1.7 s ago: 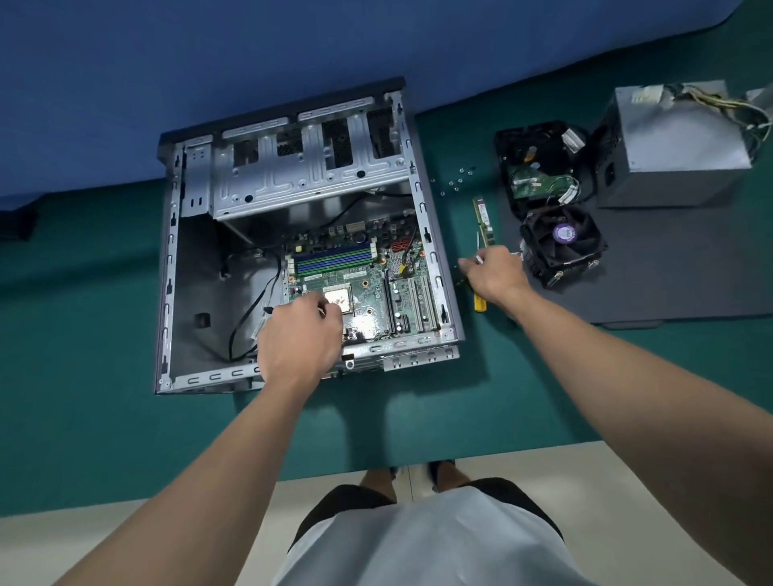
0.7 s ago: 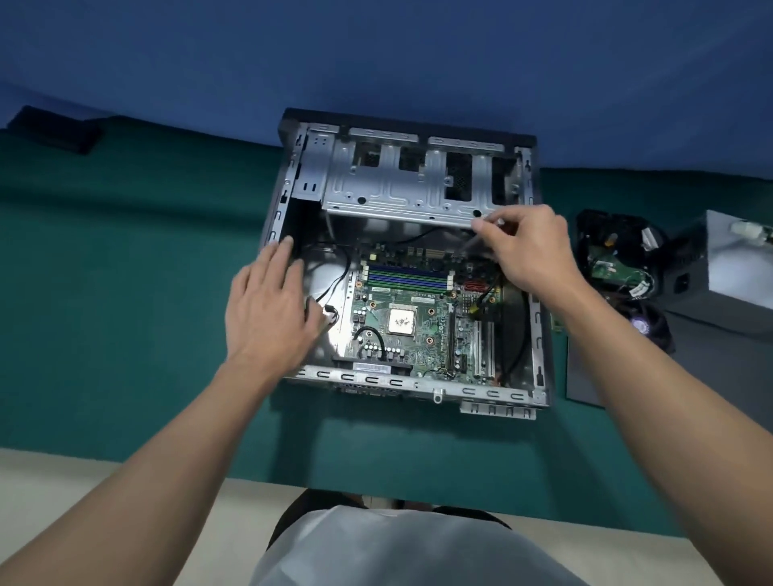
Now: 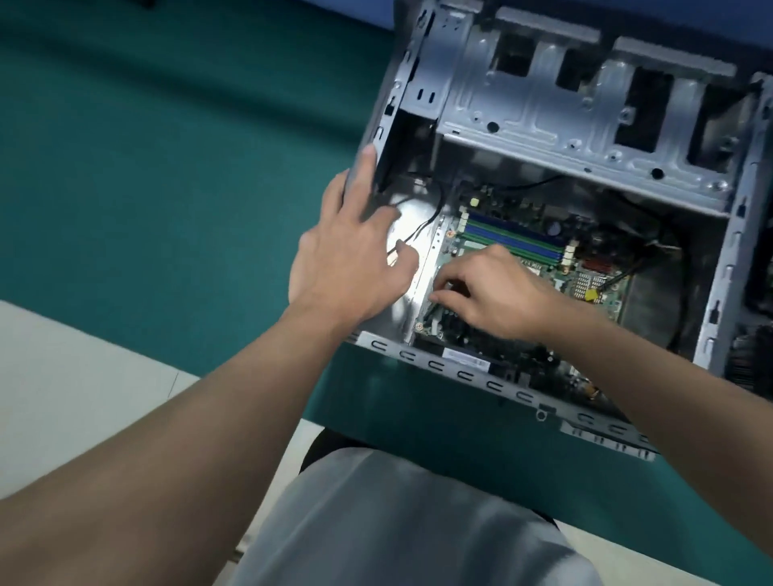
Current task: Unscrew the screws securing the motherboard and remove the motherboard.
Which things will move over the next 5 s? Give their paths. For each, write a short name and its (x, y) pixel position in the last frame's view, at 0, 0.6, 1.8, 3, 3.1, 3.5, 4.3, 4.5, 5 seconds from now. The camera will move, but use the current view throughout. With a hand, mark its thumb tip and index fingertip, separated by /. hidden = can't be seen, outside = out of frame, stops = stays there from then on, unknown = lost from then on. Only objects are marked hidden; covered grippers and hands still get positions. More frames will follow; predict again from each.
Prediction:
left hand: (403, 243)/(392, 225) (405, 244)/(386, 250) (409, 235)/(391, 240) (408, 231)/(393, 234) (408, 231)/(393, 236) (409, 233)/(389, 241) stops
right hand: (425, 291)/(432, 296) (423, 299)/(438, 312) (432, 315)/(450, 325) (414, 295)/(447, 317) (427, 299)/(447, 317) (422, 299)/(436, 310) (414, 289)/(436, 293) (421, 303)/(431, 306) (409, 299)/(433, 300)

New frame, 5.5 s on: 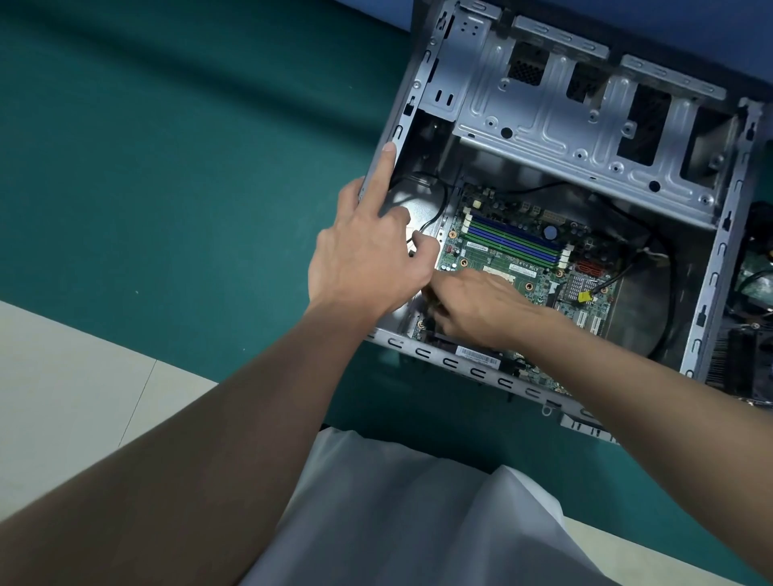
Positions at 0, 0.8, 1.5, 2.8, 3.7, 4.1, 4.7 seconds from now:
slim silver precision screwdriver: hidden hidden hidden (468, 223) (482, 298) (439, 299) hidden
right hand: (431, 297)/(436, 299) (418, 287)/(436, 286) (423, 292)/(438, 292) (456, 204)/(465, 221) (464, 307)/(464, 317) (435, 305)/(427, 300) (427, 288)/(434, 288)

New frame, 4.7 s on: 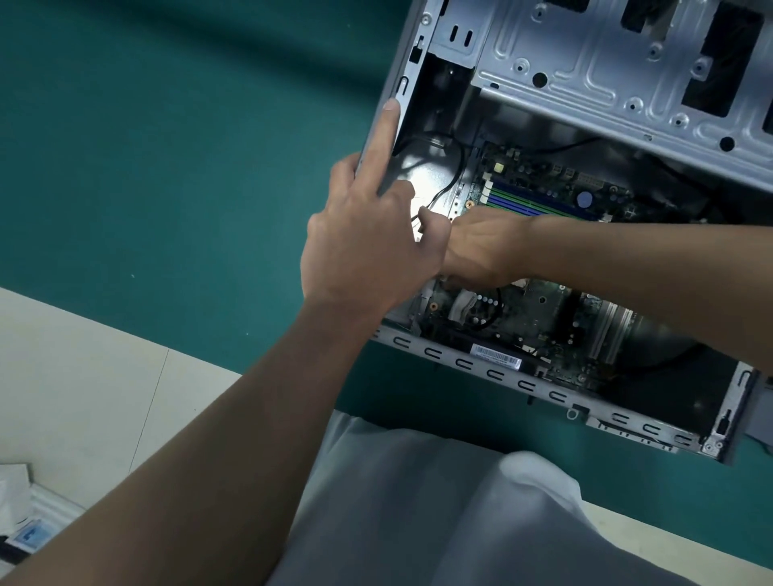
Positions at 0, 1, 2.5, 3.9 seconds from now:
left hand: (426, 212)/(399, 230) (425, 211)/(398, 232) (585, 321)/(564, 309) (557, 281)/(557, 271)
right hand: (439, 270)/(447, 268) (442, 271)/(442, 277) (686, 376)/(669, 357) (758, 238)/(692, 296)

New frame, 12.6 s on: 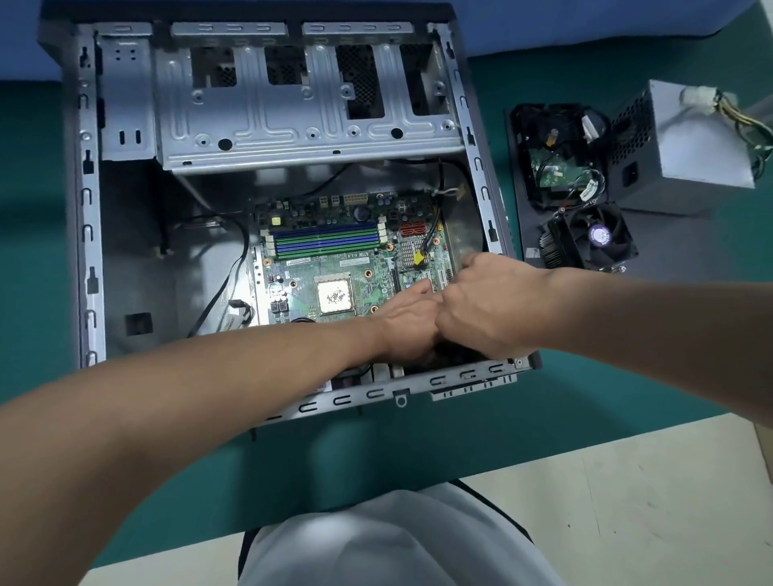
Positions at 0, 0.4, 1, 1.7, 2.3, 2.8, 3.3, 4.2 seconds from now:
slim silver precision screwdriver: hidden hidden hidden hidden hidden (435, 211) (442, 218) (637, 83)
right hand: (466, 322)/(473, 327) (463, 324)/(468, 330) (467, 325)/(478, 321) (460, 323)/(471, 325) (457, 324)/(465, 325) (461, 191)/(462, 209) (441, 213)/(455, 225) (629, 129)/(624, 139)

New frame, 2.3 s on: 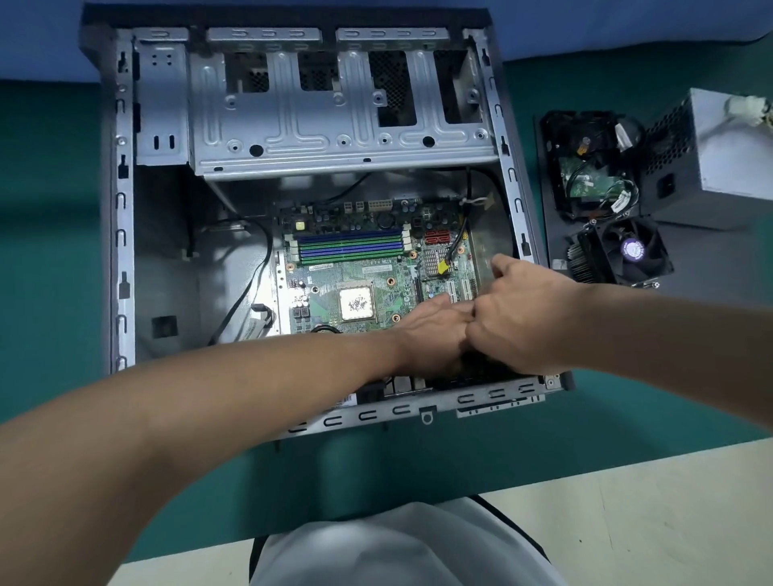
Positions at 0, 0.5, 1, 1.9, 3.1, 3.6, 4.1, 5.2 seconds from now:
slim silver precision screwdriver: hidden (468, 224) (474, 230) (691, 96) (512, 216) (555, 258) (533, 333) hidden
left hand: (467, 339)/(468, 347) (463, 359)/(466, 359) (470, 364)/(473, 364) (648, 212)/(657, 198) (570, 238)/(549, 204) (566, 242)/(549, 204) (555, 289)/(548, 228) (294, 246)/(284, 253)
right hand: (484, 338)/(491, 339) (498, 205)/(496, 221) (474, 225)/(486, 237) (679, 143)/(676, 155) (524, 233)/(502, 237) (567, 283)/(557, 290) (537, 353)/(539, 362) (412, 243)/(409, 236)

